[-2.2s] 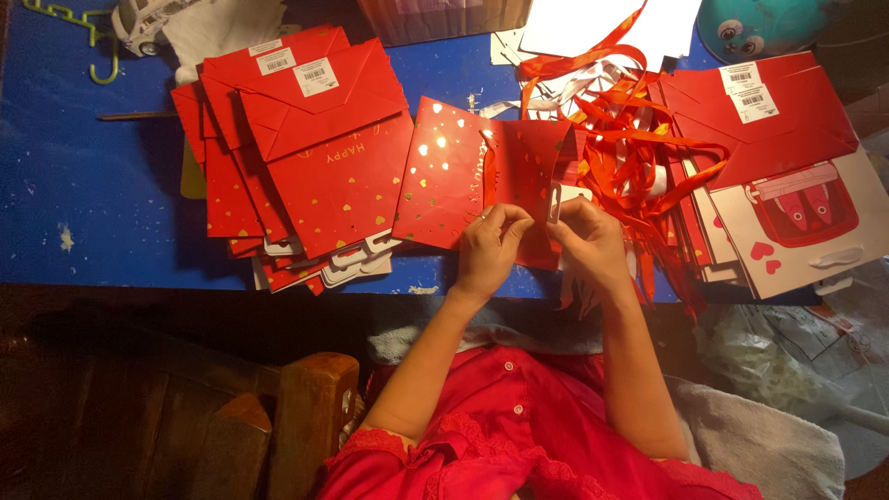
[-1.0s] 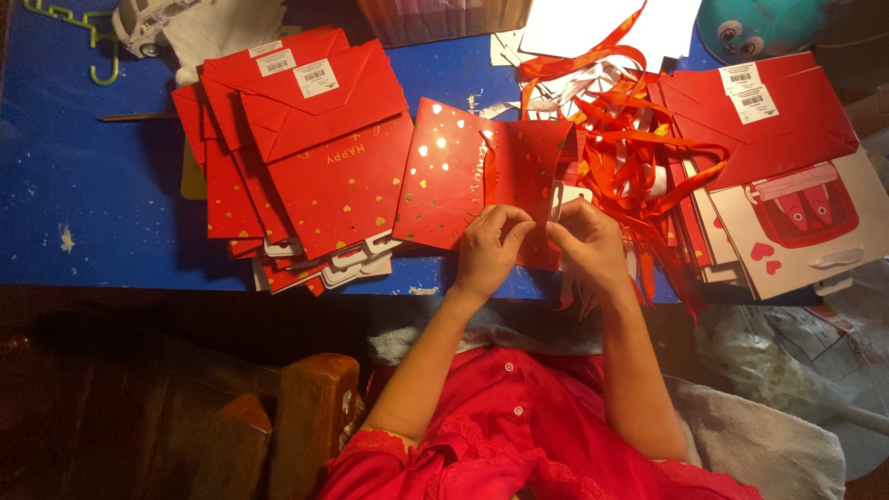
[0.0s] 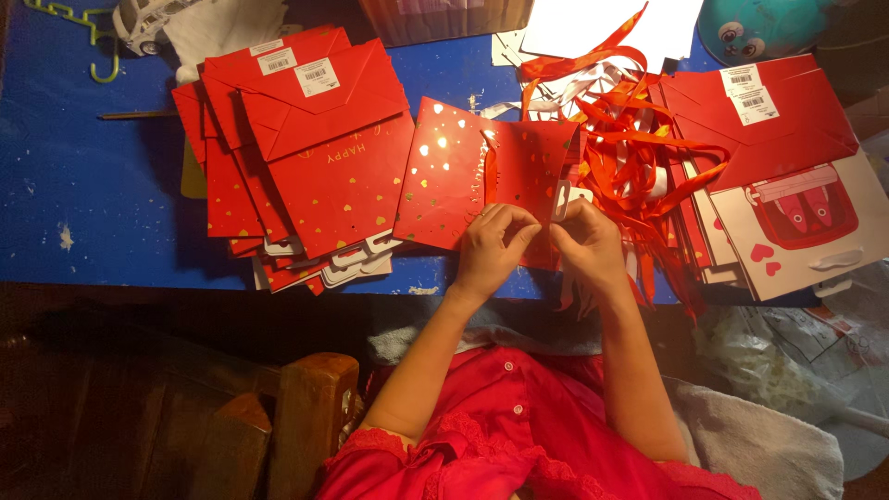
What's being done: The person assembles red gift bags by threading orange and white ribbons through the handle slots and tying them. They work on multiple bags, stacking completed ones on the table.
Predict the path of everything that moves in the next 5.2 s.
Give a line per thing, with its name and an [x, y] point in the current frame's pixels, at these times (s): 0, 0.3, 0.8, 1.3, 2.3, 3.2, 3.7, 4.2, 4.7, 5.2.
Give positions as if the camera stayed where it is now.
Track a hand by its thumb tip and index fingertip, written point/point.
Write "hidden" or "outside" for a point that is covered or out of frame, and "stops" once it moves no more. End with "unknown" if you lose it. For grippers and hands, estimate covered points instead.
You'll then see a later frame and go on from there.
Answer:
red Valentine gift bag with gold hearts: [485, 181] [486, 180] [486, 180] [484, 180] [486, 187] [492, 189] [488, 187] [490, 194] [544, 242] [554, 264]
orange-red ribbon handle: [490, 168] [490, 168] [490, 168] [490, 168] [490, 168] [689, 232] hidden hidden hidden hidden
left hand: [537, 225]/[528, 224] [531, 223]/[523, 221] [533, 223]/[530, 216] [532, 222]/[529, 220] [532, 226]/[532, 217] [579, 345]/[577, 333] outside outside outside [535, 188]/[531, 182]
right hand: [550, 228]/[555, 222] [548, 230]/[551, 225] [548, 229]/[551, 225] [548, 227]/[556, 218] [568, 233]/[574, 211] [716, 237]/[736, 216] [568, 210]/[598, 175] [582, 202]/[603, 197] [582, 230]/[587, 239] [558, 288]/[569, 277]

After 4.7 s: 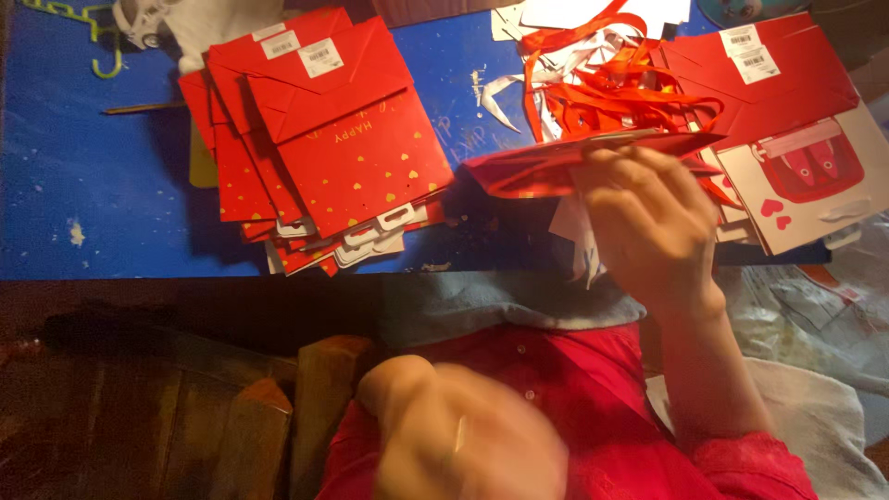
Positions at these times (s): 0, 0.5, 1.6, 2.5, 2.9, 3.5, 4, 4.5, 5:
red Valentine gift bag with gold hearts: [576, 160] [580, 198] [579, 157] [558, 183] [558, 180] [552, 178] [544, 186] [543, 183] [552, 179]
left hand: outside [546, 152]/[542, 145] [535, 193]/[528, 189] [526, 165]/[525, 158] [529, 163]/[526, 159] [463, 214]/[455, 203] [411, 282]/[409, 274] [409, 282]/[410, 266] [575, 254]/[578, 211]
right hand: [595, 189]/[601, 196] [573, 252]/[582, 242] [520, 147]/[528, 143] [521, 193]/[523, 188] [520, 193]/[520, 189] [520, 187]/[519, 182] [520, 185]/[518, 181] [522, 186]/[517, 181] [532, 188]/[527, 182]

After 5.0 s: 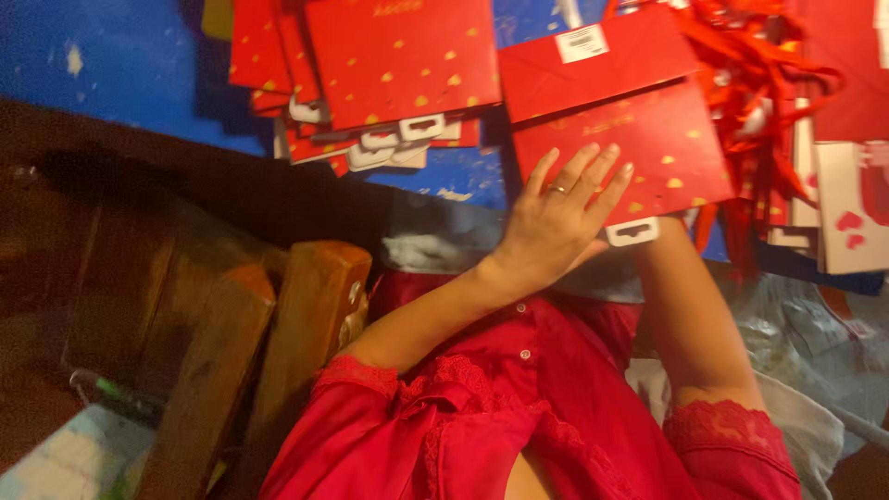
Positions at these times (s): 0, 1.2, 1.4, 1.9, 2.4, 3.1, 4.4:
red Valentine gift bag with gold hearts: [614, 122] [657, 20] [673, 14] outside [671, 5] [597, 97] [459, 31]
left hand: [604, 219]/[624, 172] outside outside outside outside [516, 229]/[555, 173] [340, 8]/outside
right hand: [580, 133]/[575, 125] outside outside outside outside outside outside

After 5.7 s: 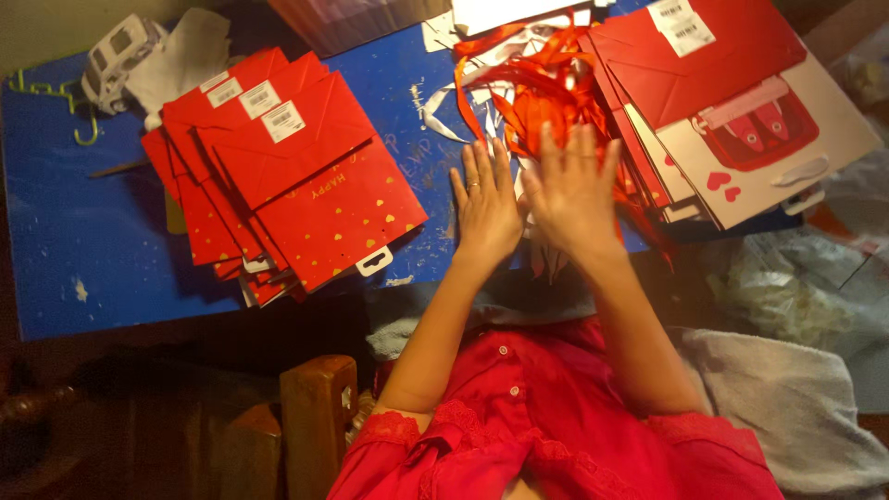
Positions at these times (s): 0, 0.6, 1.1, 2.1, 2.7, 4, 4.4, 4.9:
white and red gift bag with sardine tin picture: [729, 104] [729, 104] [732, 111] [537, 132] [513, 151] [493, 153] [500, 153] [506, 152]
left hand: [533, 185]/[491, 136] [694, 219]/[679, 140] [697, 181]/[701, 161] [476, 174]/[477, 155] [502, 187]/[454, 133] [477, 192]/[451, 152] [485, 189]/[455, 148] [485, 186]/[458, 151]
right hand: [523, 170]/[551, 120] [767, 200]/[841, 172] [776, 200]/[853, 179] [606, 173]/[642, 89] [553, 152]/[547, 124] [488, 150]/[495, 148] [496, 141]/[499, 133] [497, 150]/[494, 145]

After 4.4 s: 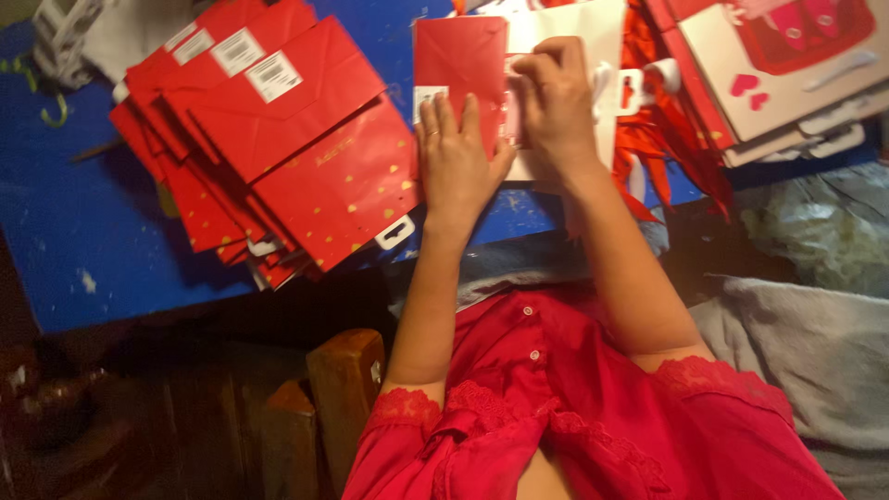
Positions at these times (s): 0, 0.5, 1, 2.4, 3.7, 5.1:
white and red gift bag with sardine tin picture: [517, 94] [524, 93] [523, 94] [518, 94] [503, 95] [489, 81]
left hand: [502, 139]/[465, 93] [502, 135]/[470, 96] [494, 124]/[474, 127] [495, 128]/[474, 123] [571, 179]/[572, 142] [536, 135]/[523, 143]
right hand: [513, 80]/[517, 71] [515, 92]/[511, 86] [518, 86]/[515, 82] [505, 88]/[522, 97] [827, 157]/[816, 168] [563, 154]/[553, 141]

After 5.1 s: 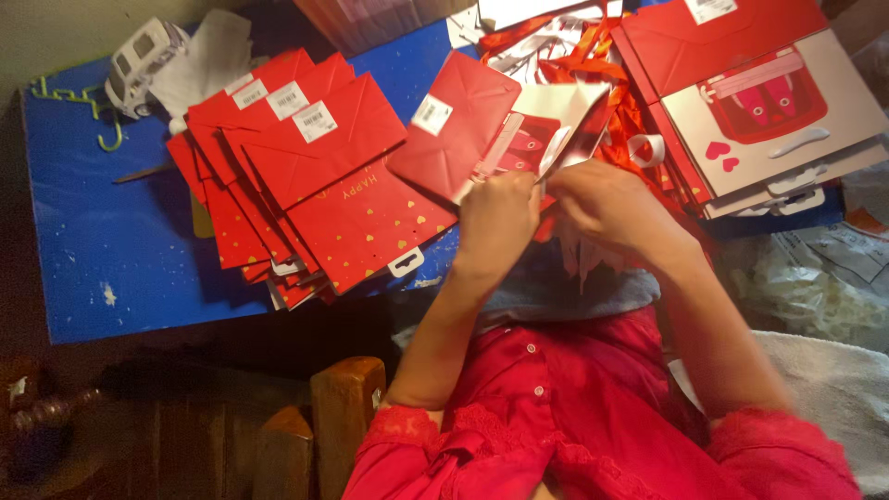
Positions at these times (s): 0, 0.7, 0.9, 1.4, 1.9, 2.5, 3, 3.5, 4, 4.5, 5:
white and red gift bag with sardine tin picture: [500, 136] [502, 119] [531, 122] [517, 132] [513, 109] [499, 116] [503, 130] [474, 103] [453, 120] [447, 116] [432, 174]
white cardboard insert: hidden hidden hidden hidden [795, 36] outside outside outside outside outside hidden
left hand: [540, 184]/[528, 190] [361, 65]/[361, 38] [419, 82]/[422, 59] [401, 101]/[405, 76] [376, 116]/[385, 79] [482, 217]/[495, 176] [448, 161]/[413, 127] [391, 120]/[379, 94] [505, 176]/[477, 113] [498, 136]/[494, 102] [494, 137]/[491, 124]
right hand: [564, 201]/[555, 189] [537, 180]/[532, 177] [534, 150]/[529, 145] [505, 130]/[495, 119] outside [627, 4]/[609, 1] [574, 90]/[569, 51] [531, 14]/outside [530, 30]/[517, 24] [547, 45]/[528, 34] unknown

